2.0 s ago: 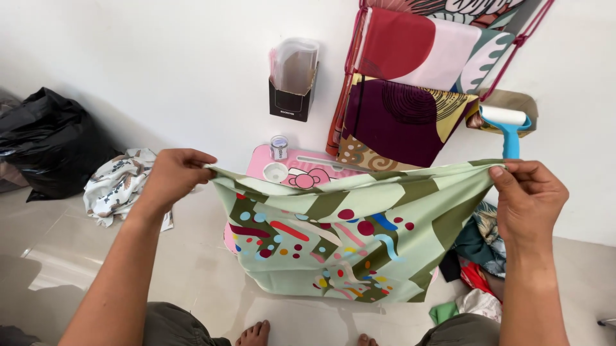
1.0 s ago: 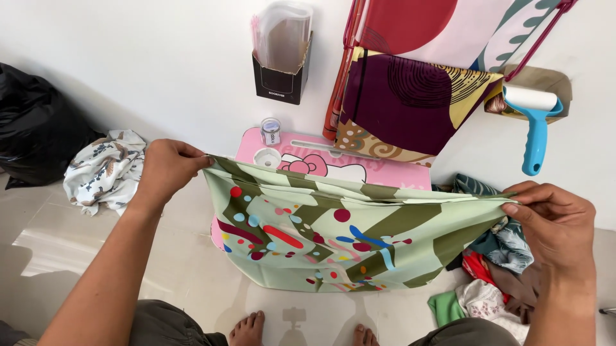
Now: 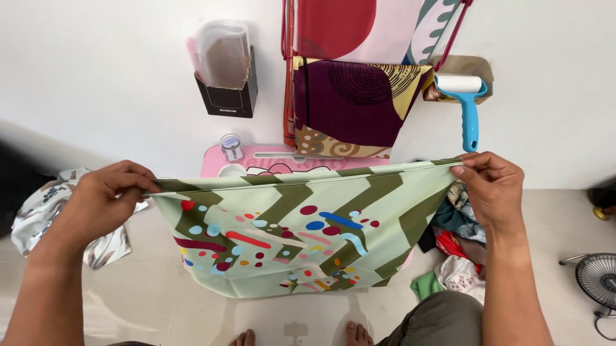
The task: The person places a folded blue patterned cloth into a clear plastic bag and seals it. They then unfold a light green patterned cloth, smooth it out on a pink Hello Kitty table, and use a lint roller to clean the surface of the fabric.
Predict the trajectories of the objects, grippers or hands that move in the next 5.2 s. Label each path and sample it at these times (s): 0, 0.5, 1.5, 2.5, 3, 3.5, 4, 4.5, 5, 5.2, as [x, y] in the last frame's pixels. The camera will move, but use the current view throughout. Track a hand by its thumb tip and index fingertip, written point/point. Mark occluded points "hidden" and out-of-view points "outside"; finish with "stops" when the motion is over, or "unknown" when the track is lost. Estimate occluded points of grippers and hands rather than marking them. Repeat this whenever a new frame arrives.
light green patterned cloth: [298, 231] [318, 228] [314, 239] [314, 242] [308, 236] [306, 236] [305, 233] [310, 229] [302, 237] [297, 240]
left hand: [132, 194]/[157, 197] [181, 205]/[167, 206] [166, 204]/[164, 201] [172, 191]/[175, 190] [152, 184]/[151, 183] [149, 192]/[160, 190] [141, 189]/[150, 188] [140, 187]/[165, 186] [128, 197]/[126, 198] [45, 201]/[36, 191]
right hand: [456, 171]/[463, 165] [489, 158]/[500, 158] [471, 167]/[481, 164] [455, 196]/[468, 185] [451, 190]/[463, 182] [454, 176]/[467, 169] [449, 185]/[464, 175] [463, 158]/[476, 157] [485, 168]/[504, 155] [557, 173]/[575, 155]

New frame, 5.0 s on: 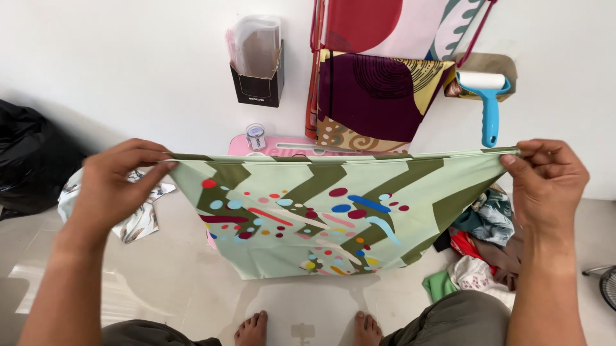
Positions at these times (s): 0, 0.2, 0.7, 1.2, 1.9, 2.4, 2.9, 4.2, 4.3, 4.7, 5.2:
light green patterned cloth: [322, 211] [319, 210] [312, 226] [310, 192] [309, 165] [306, 173] [315, 189] [319, 187] [318, 191] [318, 162] [320, 213]
left hand: [172, 163]/[170, 164] [110, 158]/[104, 148] [53, 161]/[40, 115] unknown
right hand: [503, 158]/[523, 146] [577, 165]/[595, 147] [600, 158]/outside unknown

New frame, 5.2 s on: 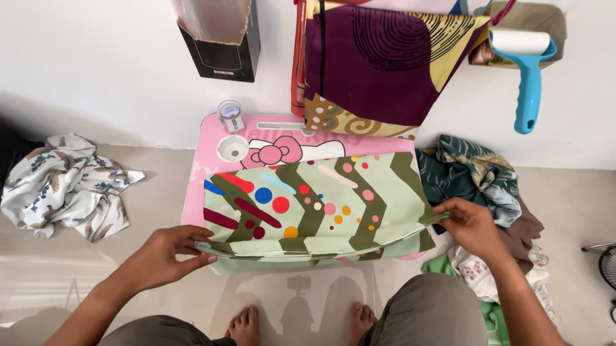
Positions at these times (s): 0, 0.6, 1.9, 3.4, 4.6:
light green patterned cloth: [316, 210] [313, 202] [313, 169] [312, 172] [310, 174]
left hand: [213, 260]/[213, 239] [245, 218]/[237, 193] outside [204, 203]/[209, 199] [214, 221]/[212, 212]
right hand: [444, 221]/[435, 212] [401, 195]/[384, 177] unknown

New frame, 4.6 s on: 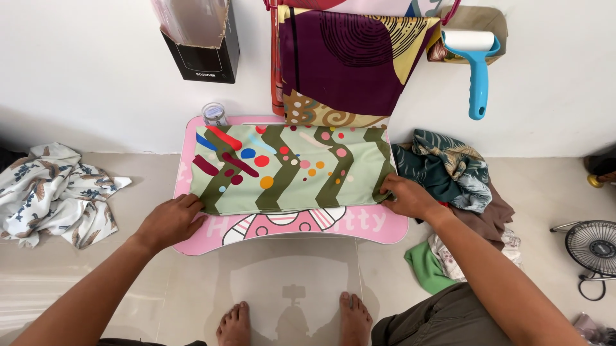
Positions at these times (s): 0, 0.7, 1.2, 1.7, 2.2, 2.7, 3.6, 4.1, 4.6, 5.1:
light green patterned cloth: [292, 169] [293, 167] [292, 164] [290, 158] [281, 160] [294, 185] [293, 189] [293, 190] [293, 186] [290, 182]
left hand: [201, 218]/[199, 210] [194, 214]/[192, 212] [193, 209]/[188, 207] [185, 197]/[183, 190] [161, 175]/[167, 167] [118, 124]/[121, 124] [207, 153]/[202, 143] [202, 148]/[201, 149] [194, 140]/[193, 136] [195, 167]/[183, 156]
right hand: [385, 203]/[384, 196] [384, 198]/[384, 196] [387, 190]/[385, 186] [389, 176]/[386, 169] [405, 164]/[398, 154] [452, 120]/[456, 123] [374, 144]/[381, 135] [378, 147]/[379, 146] [379, 138]/[382, 138] [354, 159]/[358, 147]

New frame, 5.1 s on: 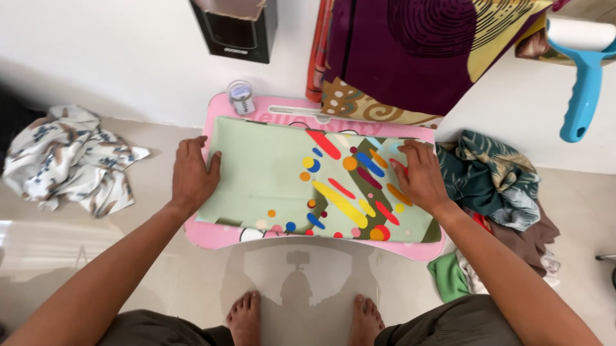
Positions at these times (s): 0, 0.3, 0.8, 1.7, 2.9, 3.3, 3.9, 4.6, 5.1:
light green patterned cloth: [320, 183] [319, 181] [318, 179] [315, 182] [310, 197] [311, 190] [310, 220] [321, 130] [312, 176]
left hand: [217, 155]/[204, 141] [212, 189]/[196, 180] [209, 203]/[197, 187] [310, 250]/[306, 209] [203, 248]/[221, 232] [191, 236]/[205, 227] [85, 188]/[94, 176] [146, 126]/[149, 113] [191, 216]/[196, 207]
right hand: [395, 164]/[401, 151] [379, 186]/[381, 168] [363, 193]/[366, 172] [334, 246]/[351, 205] [408, 254]/[398, 234] [433, 234]/[420, 223] [538, 221]/[543, 213] [502, 157]/[507, 143] [436, 226]/[423, 221]

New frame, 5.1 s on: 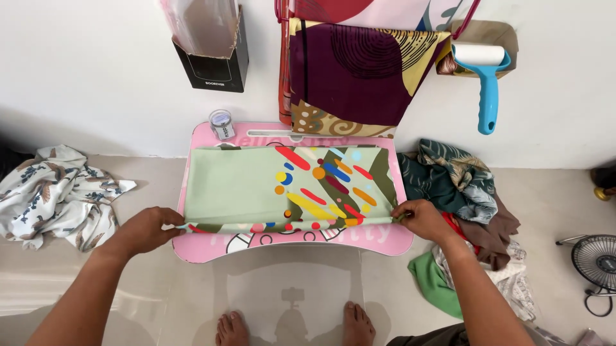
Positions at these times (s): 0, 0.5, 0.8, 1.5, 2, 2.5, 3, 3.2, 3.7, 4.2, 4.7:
blue lint roller: [484, 77] [484, 77] [484, 77] [484, 77] [485, 72] [430, 194] [367, 170] [359, 151] [329, 210] [305, 171] [271, 175]
left hand: [179, 231]/[184, 224] [219, 216]/[213, 200] [235, 211]/[220, 189] [233, 212]/[215, 183] [241, 196]/[222, 167] [234, 217]/[216, 187] [236, 218]/[218, 193] stops
right hand: [404, 221]/[392, 218] [381, 210]/[383, 186] [363, 194]/[369, 174] [412, 168]/[414, 159] [480, 93]/[498, 77] [436, 219]/[446, 195] [373, 185]/[374, 172] [365, 165]/[367, 152] [333, 228]/[334, 213] [308, 186]/[310, 177] [271, 193]/[276, 181]

